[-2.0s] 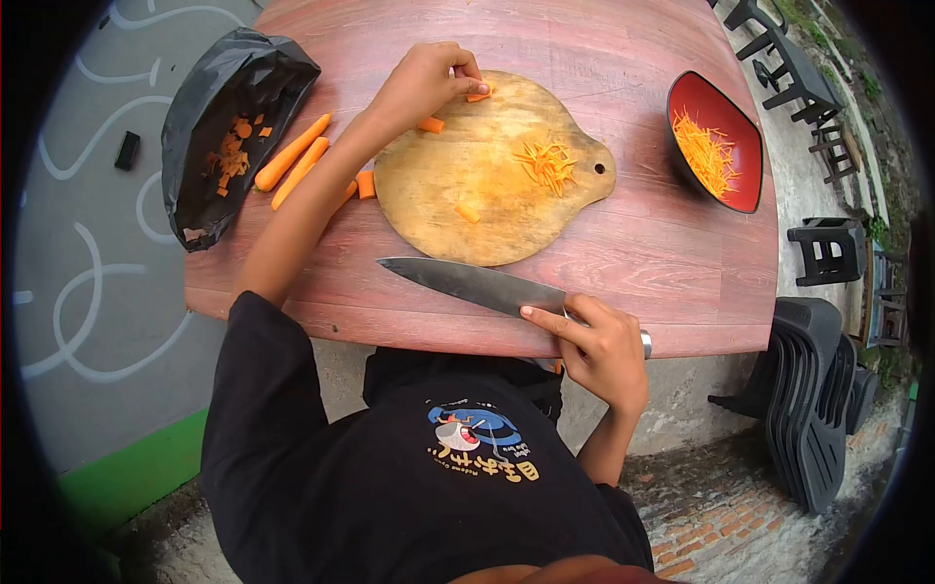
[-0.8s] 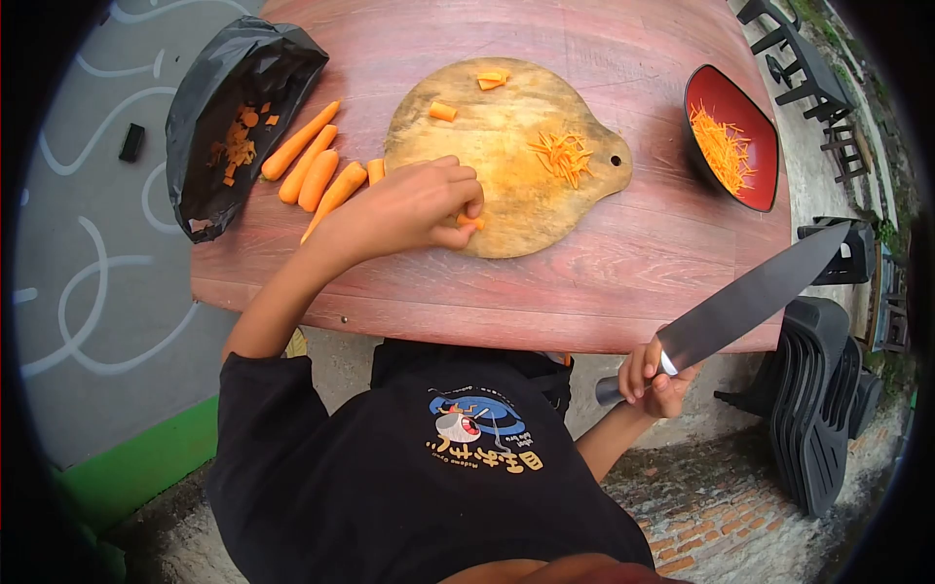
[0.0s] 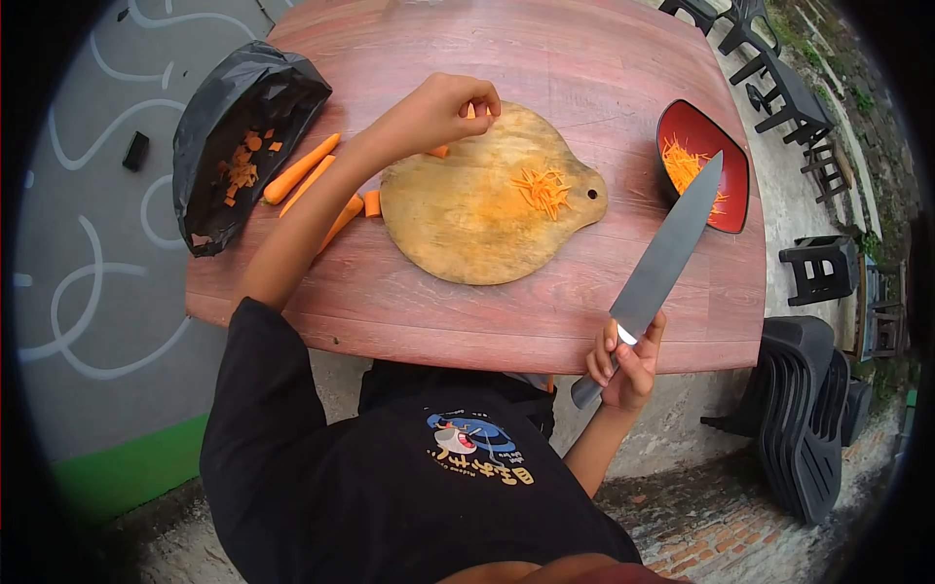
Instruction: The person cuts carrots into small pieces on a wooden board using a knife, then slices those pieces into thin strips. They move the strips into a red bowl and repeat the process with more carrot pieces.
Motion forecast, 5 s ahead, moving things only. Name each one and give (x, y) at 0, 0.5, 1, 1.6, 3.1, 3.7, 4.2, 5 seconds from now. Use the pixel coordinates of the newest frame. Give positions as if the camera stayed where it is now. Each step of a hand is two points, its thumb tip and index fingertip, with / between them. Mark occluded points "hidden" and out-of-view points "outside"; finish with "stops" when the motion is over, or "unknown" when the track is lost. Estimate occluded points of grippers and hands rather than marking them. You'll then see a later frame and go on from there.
large steel chef's knife: (653, 280) (627, 277) (511, 298) (492, 310) (467, 238) (450, 234) (444, 236) (443, 225)
short carrot chunk: (438, 152) (438, 150) (451, 209) (457, 207) (442, 208) (440, 200) hidden hidden
left hand: (487, 125)/(487, 122) (455, 136)/(456, 128) (446, 218)/(449, 203) (451, 214)/(449, 204) (437, 222)/(435, 210) (434, 217)/(435, 207) (427, 218)/(431, 210) (428, 222)/(428, 213)
right hand: (620, 350)/(655, 298) (609, 337)/(632, 285) (523, 330)/(532, 279) (502, 338)/(503, 300) (466, 282)/(477, 244) (450, 297)/(452, 245) (451, 302)/(447, 254) (446, 292)/(443, 240)

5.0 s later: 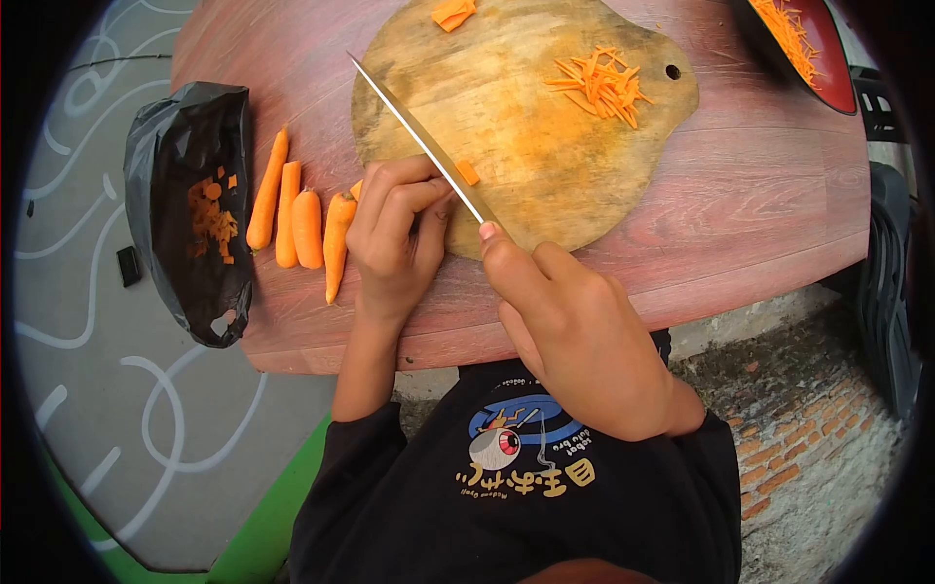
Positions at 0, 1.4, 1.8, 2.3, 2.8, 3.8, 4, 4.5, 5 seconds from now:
large steel chef's knife: (470, 207) (443, 163) (461, 163) (486, 192) (473, 209) (567, 219) (564, 231) (581, 226) (539, 221)
short carrot chunk: hidden hidden (464, 174) (457, 177) (461, 186) (488, 169) (478, 178) (498, 174) (492, 167)
left hand: (449, 193)/(441, 190) (452, 190)/(442, 181) (460, 190)/(447, 175) (462, 198)/(453, 186) (459, 200)/(450, 194) (481, 187)/(488, 157) (481, 193)/(480, 161) (494, 184)/(494, 162) (483, 181)/(480, 166)
right hand: (514, 303)/(481, 234) (475, 247)/(455, 201) (488, 227)/(468, 181) (491, 226)/(481, 185) (497, 273)/(489, 233) (581, 275)/(586, 235) (575, 279)/(581, 234) (595, 270)/(602, 228) (559, 285)/(556, 240)

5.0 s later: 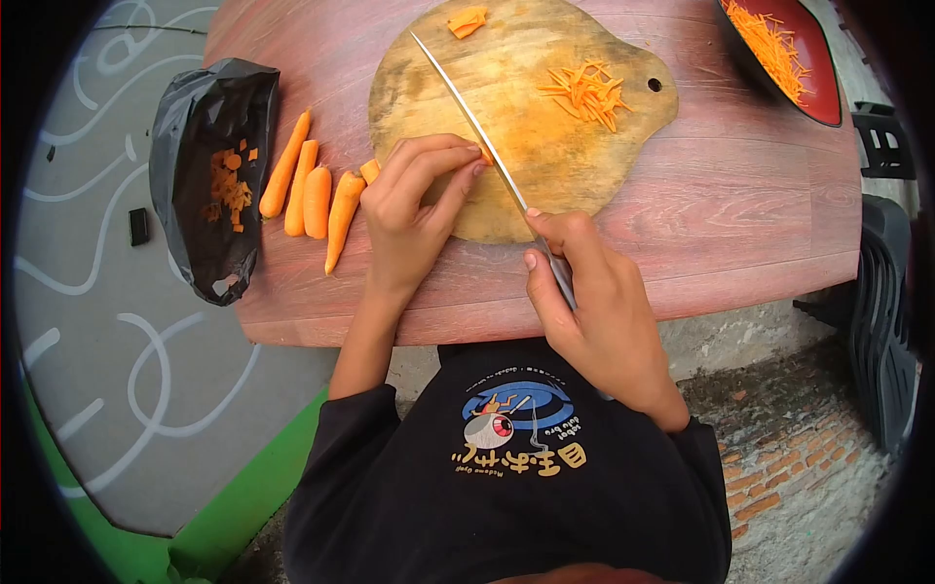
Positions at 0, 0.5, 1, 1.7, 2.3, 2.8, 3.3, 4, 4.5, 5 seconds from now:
large steel chef's knife: (517, 199) (502, 197) (497, 201) (496, 202) (496, 202) (496, 200) (492, 193) (490, 185) (504, 202) (512, 209)
left hand: (475, 167)/(473, 152) (472, 176)/(467, 165) (470, 180)/(461, 167) (468, 176)/(460, 160) (468, 180)/(464, 166) (472, 182)/(463, 169) (474, 182)/(462, 171) (474, 183)/(467, 170) stops
right hand: (532, 258)/(531, 215) (531, 278)/(519, 224) (533, 280)/(516, 231) (538, 282)/(516, 229) (541, 284)/(516, 232) (537, 288)/(512, 228) (532, 285)/(507, 226) (528, 276)/(503, 212) (539, 290)/(517, 230) (547, 291)/(527, 238)

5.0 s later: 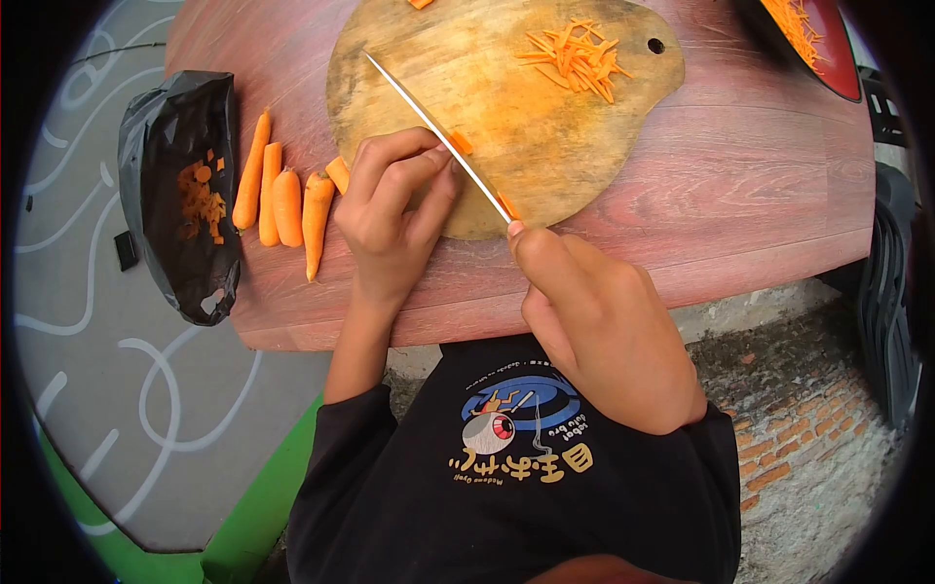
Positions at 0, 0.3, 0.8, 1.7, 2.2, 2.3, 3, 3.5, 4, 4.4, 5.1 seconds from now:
large steel chef's knife: (495, 204) (482, 191) (483, 192) (482, 172) (487, 174) (486, 174) (496, 169) (481, 170) (603, 136) (648, 96) (716, 62)
short carrot chunk: hidden hidden hidden (461, 147) (476, 144) (475, 145) (466, 151) (463, 152) (476, 169) (467, 176) (467, 176)
thin carrot slice: (508, 206) (495, 193) (497, 197) hidden hidden hidden hidden hidden hidden (660, 102) (728, 97)
thin carrot slice: (462, 143) (462, 143) (462, 143) (462, 143) (462, 143) (462, 143) (462, 143) (462, 143) (462, 143) (462, 143) (491, 126)
left hand: (451, 166)/(439, 153) (453, 166)/(437, 151) (447, 162)/(438, 147) (449, 159)/(447, 142) (450, 162)/(457, 132) (449, 164)/(455, 136) (453, 162)/(447, 144) (452, 164)/(449, 146) (455, 155)/(447, 135) (477, 133)/(492, 92) (465, 149)/(484, 109)
right hand: (542, 295)/(514, 239) (530, 283)/(501, 228) (535, 290)/(503, 233) (508, 250)/(489, 203) (505, 228)/(493, 179) (506, 229)/(495, 180) (511, 221)/(502, 170) (500, 222)/(490, 180) (596, 188)/(604, 136) (647, 204)/(653, 147) (691, 195)/(713, 144)

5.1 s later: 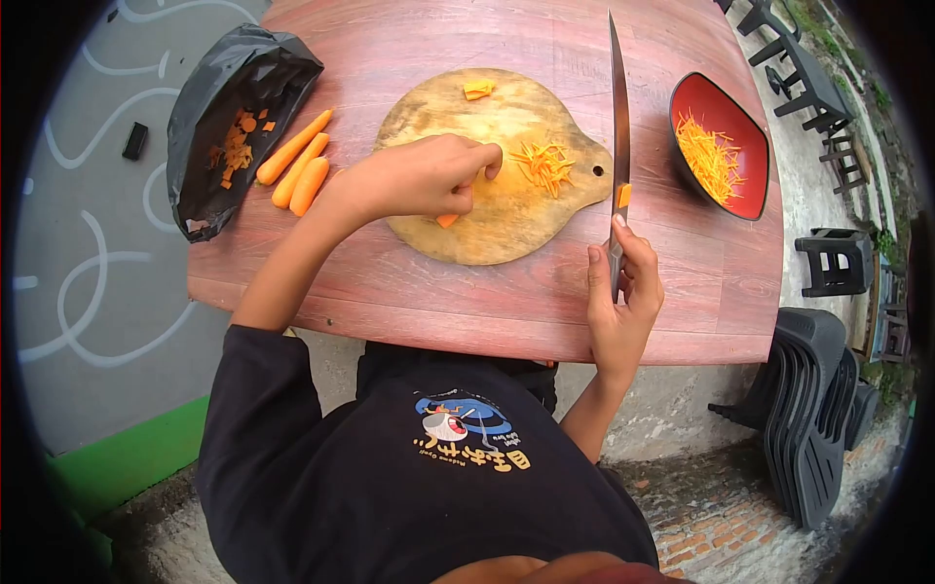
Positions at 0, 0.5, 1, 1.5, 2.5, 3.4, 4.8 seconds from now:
large steel chef's knife: (621, 175) (598, 171) (592, 172) (586, 172) (511, 220) (479, 212) (502, 308)
thin carrot slice: (624, 196) (604, 190) (597, 192) (591, 192) (503, 211) (467, 96) (478, 107)
thin carrot slice: (481, 184) (469, 191) (469, 184) (479, 87) (475, 95) (475, 95) hidden
left hand: (458, 194)/(480, 175) (459, 183)/(477, 157) (455, 196)/(491, 171) (464, 110)/(486, 85) (497, 207)/(522, 178) (479, 78)/(487, 72) (447, 222)/(444, 216)
right hand: (589, 255)/(607, 221) (579, 250)/(591, 215) (572, 250)/(585, 215) (569, 251)/(580, 215) (521, 270)/(503, 239) (512, 273)/(495, 240) (517, 351)/(520, 310)

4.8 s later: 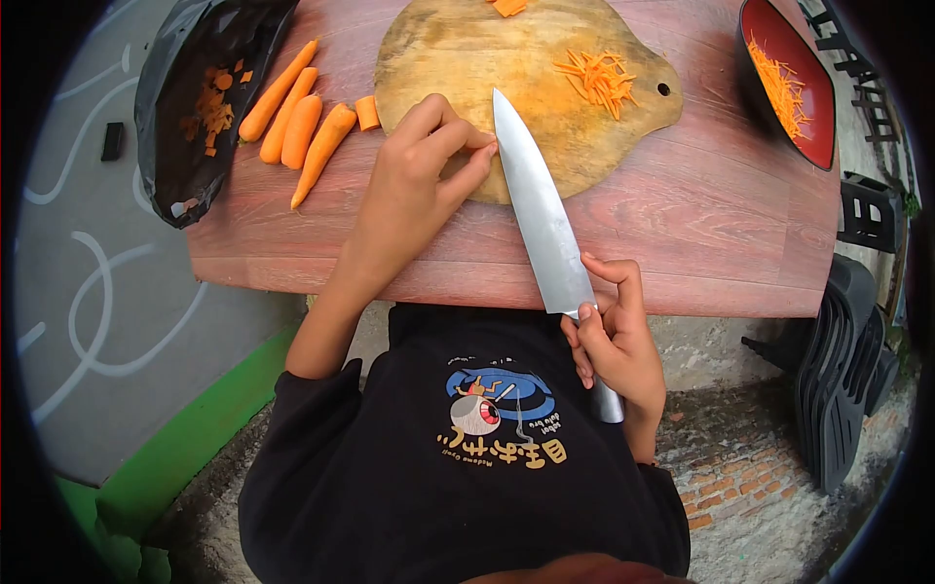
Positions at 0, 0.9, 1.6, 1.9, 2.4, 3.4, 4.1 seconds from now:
large steel chef's knife: (557, 255) (551, 267) (536, 263) (534, 268) (532, 273) (520, 276) (501, 267)
short carrot chunk: (492, 143) (493, 147) (492, 146) (490, 146) (487, 144) (486, 143) (466, 139)
left hand: (482, 154)/(478, 146) (485, 154)/(478, 148) (487, 152)/(473, 147) (475, 148)/(472, 138) (469, 152)/(462, 143) (470, 150)/(458, 141) (451, 135)/(443, 128)
right hand: (577, 309)/(578, 258) (569, 318)/(572, 269) (551, 316)/(558, 268) (546, 313)/(557, 269) (541, 317)/(554, 275) (528, 321)/(542, 275) (509, 301)/(523, 254)

